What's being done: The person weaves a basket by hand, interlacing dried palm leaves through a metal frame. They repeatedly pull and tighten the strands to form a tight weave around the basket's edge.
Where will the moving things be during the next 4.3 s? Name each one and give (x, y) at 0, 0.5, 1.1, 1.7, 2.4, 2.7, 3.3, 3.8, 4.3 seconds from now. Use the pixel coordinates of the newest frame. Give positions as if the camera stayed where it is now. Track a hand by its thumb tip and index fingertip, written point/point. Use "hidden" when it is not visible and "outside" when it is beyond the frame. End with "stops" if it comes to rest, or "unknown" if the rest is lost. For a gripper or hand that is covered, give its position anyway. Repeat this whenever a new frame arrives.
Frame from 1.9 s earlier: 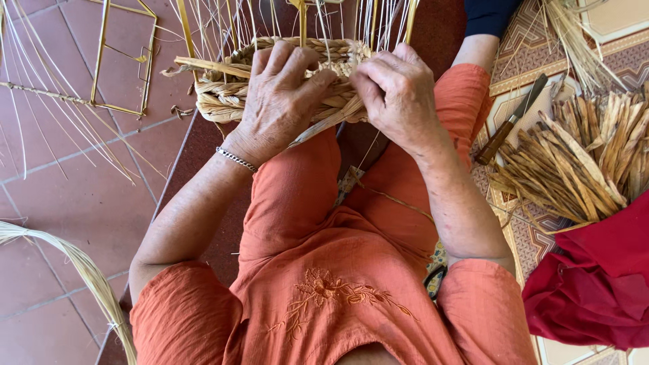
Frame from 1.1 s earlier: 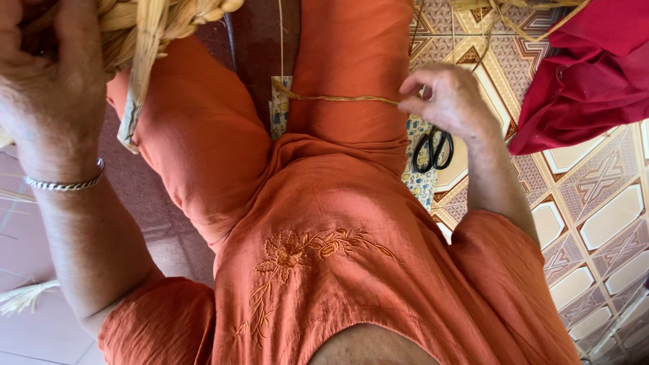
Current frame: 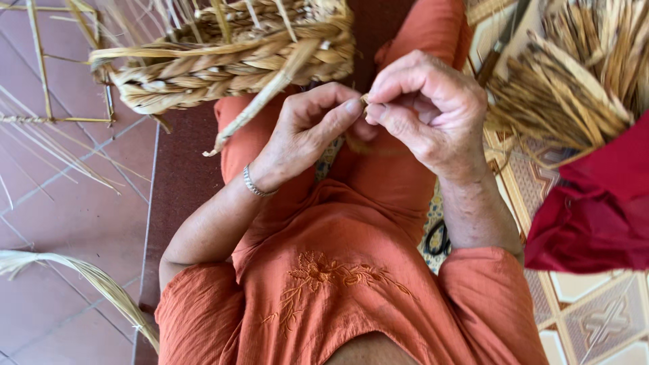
woven basket on metal frame: (228, 56) (237, 43) (224, 46) (229, 45) (229, 49) (238, 44) (245, 44) (232, 45) (228, 52)
left hand: (351, 107)/(365, 105) outside (301, 44)/(286, 29) (255, 108)/(252, 83) (265, 0)/(249, 6) (259, 45)/(252, 51) (214, 58)/(201, 55) (207, 78)/(199, 71) (40, 67)/outside
right hand: (374, 101)/(384, 99) (299, 21)/(300, 0) (309, 54)/(316, 47) (282, 13)/(268, 10) (294, 23)/(289, 21) (274, 17)/(269, 14) (269, 9)/(282, 20) (241, 34)/(224, 25) (242, 32)/(244, 23)

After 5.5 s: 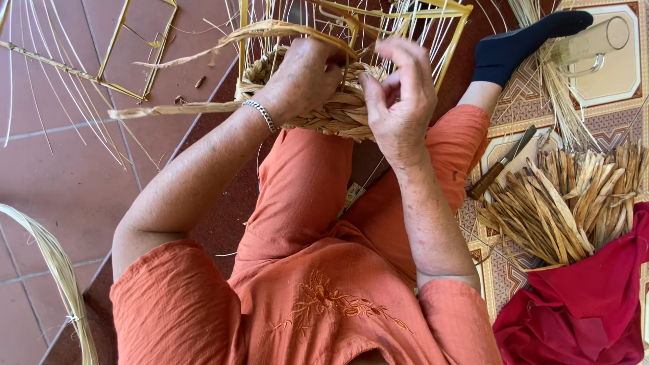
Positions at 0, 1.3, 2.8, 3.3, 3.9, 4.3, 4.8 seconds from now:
woven basket on metal frame: (335, 86) (346, 88) (374, 82) (357, 79) (355, 78) (348, 73) (348, 75)
left hand: (333, 63)/(342, 66) (339, 75)/(344, 66) (303, 79)/(303, 85) (240, 74)/(238, 71) (153, 81)/(194, 88) (239, 164)/(228, 147) (264, 68)/(235, 52)
right hand: (364, 73)/(374, 49) (543, 60)/outside (449, 70)/(457, 55) (452, 69)/(455, 57) (458, 70)/(479, 53) (355, 85)/(349, 63) (346, 84)/(349, 78)

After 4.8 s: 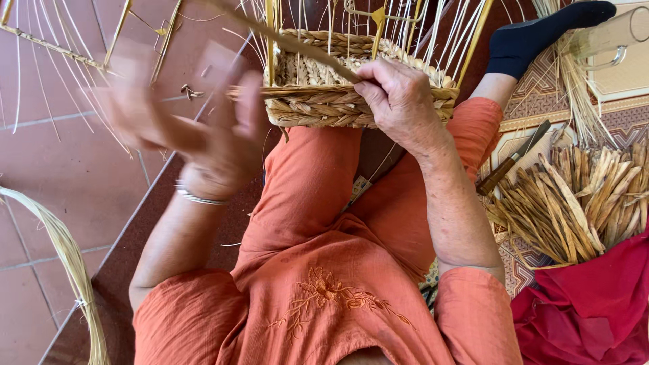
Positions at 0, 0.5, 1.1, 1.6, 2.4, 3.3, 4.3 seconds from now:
woven basket on metal frame: (355, 76) (359, 77) (376, 76) (374, 79) (378, 88) (366, 70) (361, 62)
long dried palm leaf strip: hidden hidden hidden hidden (565, 171) hidden (241, 86)
left hand: (268, 78)/(237, 62) (337, 59)/(333, 59) (313, 86)/(307, 72) (282, 84)/(285, 78) (296, 88)/(296, 85) unknown
right hand: (354, 86)/(356, 79) (369, 78)/(362, 75) (355, 75)/(355, 71) (551, 131)/(553, 127) (564, 183)/(563, 186) (357, 66)/(363, 57) (362, 57)/(375, 33)

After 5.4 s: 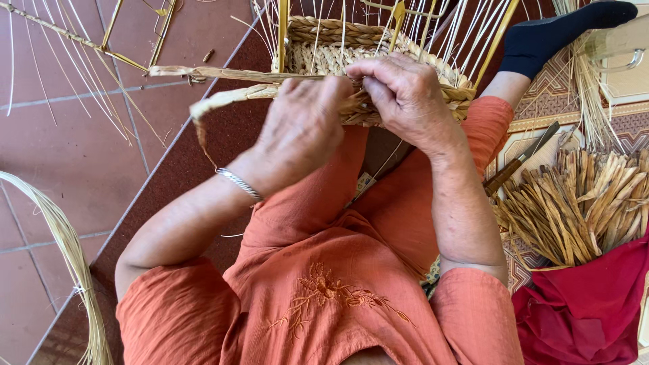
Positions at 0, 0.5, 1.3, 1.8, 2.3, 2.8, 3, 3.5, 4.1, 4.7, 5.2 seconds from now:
long dried palm leaf strip: (259, 92) (297, 102) (232, 106) (287, 161) (307, 150) (295, 147) (301, 147) (227, 54) (243, 40) (298, 90) (258, 95)
left hand: (330, 104)/(338, 99) (297, 82)/(289, 68) (334, 31)/(328, 29) (316, 112)/(323, 61) (289, 104)/(281, 96) (150, 106)/(125, 63) (226, 144)/(225, 103) (280, 81)/(288, 68) (290, 91)/(308, 84) (295, 89)/(280, 95) (304, 133)/(300, 97)
right hand: (360, 77)/(349, 69) (353, 74)/(364, 73) (359, 64)/(364, 64) (345, 76)/(343, 76) (339, 66)/(349, 74) (347, 54)/(338, 51) (344, 59)/(334, 63) (334, 82)/(330, 72) (335, 69)/(333, 66) (323, 66)/(343, 76) (303, 60)/(299, 59)

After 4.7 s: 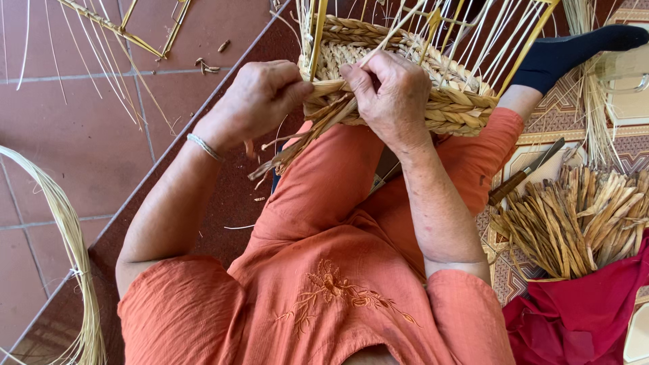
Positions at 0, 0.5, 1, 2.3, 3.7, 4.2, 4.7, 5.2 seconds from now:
woven basket on metal frame: (396, 73) (395, 72) (394, 73) (388, 69) (380, 69) (383, 67) stops
long dried palm leaf strip: (314, 89) (275, 92) (219, 22) (298, 135) (293, 140) (294, 140) (300, 145) (164, 96)
left hand: (312, 88)/(295, 93) (318, 133)/(318, 96) (307, 68)/(312, 57) (313, 75)/(316, 58) (262, 57)/(273, 97) (247, 77)/(261, 108) (255, 131)/(269, 134) (278, 52)/(274, 42)
right hand: (342, 67)/(360, 78) (323, 59)/(319, 58) (326, 69)/(332, 66) (326, 69)/(337, 58) (315, 60)/(323, 72) (310, 66)/(312, 66) (317, 66)/(322, 61) (317, 81)/(321, 71)

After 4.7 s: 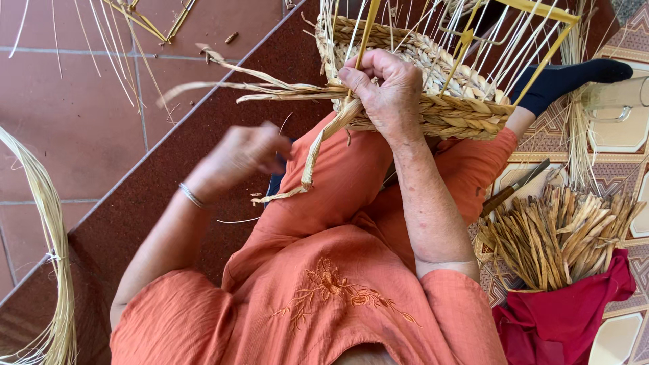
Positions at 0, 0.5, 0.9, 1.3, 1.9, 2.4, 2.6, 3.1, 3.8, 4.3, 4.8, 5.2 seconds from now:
woven basket on metal frame: (416, 76) (413, 77) (435, 60) (426, 86) (472, 143) (457, 141) (468, 147) (468, 149) (498, 154) (474, 144) (473, 140) (471, 137)
long dried palm leaf strip: (317, 144) (188, 80) (390, 9) (451, 21) (475, 122) (484, 118) (477, 130) (501, 140) (497, 175) (509, 186) (523, 198) (508, 194)
left hand: (275, 125)/(286, 130) (307, 50)/(304, 40) (259, 61)/(257, 52) (292, 27)/(282, 3) (357, 98)/(356, 45) (349, 89)/(337, 38) (365, 100)/(360, 50) (517, 203)/(516, 196) (537, 230)/(537, 219) (503, 203)/(513, 182) (485, 199)/(526, 208) (484, 232)/(510, 236)
right hand: (344, 68)/(349, 64) (343, 83)/(348, 73) (426, 33)/(425, 24) (607, 126)/(617, 110) (567, 206)/(585, 195) (541, 194)/(550, 188) (545, 204)/(552, 200) (554, 205)/(561, 202) (543, 197)/(547, 199) (537, 190)/(538, 198) (548, 187)/(574, 192) (552, 194)/(551, 198)

